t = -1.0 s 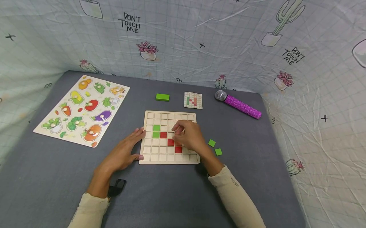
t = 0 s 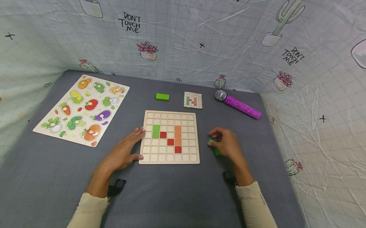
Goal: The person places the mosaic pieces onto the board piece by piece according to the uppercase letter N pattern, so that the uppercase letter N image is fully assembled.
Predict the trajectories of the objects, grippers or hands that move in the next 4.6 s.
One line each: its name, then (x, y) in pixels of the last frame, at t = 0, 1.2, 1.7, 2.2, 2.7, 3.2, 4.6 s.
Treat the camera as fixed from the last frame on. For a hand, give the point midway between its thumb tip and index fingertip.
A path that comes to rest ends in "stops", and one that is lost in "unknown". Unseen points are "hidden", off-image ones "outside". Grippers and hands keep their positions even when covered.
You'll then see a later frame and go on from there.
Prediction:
small green square tile: (212, 142) (199, 140) (183, 140) (166, 142) (157, 142) stops
right hand: (208, 139) (198, 139) (183, 139) (167, 141) (157, 141) (155, 141) (195, 147)

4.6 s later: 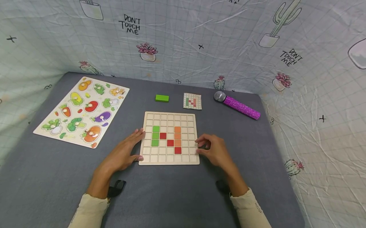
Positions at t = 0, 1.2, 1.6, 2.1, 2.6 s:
small green square tile: hidden (217, 152) (214, 154) (201, 150) (181, 150)
right hand: (195, 147) (216, 152) (212, 154) (201, 150) (183, 150)

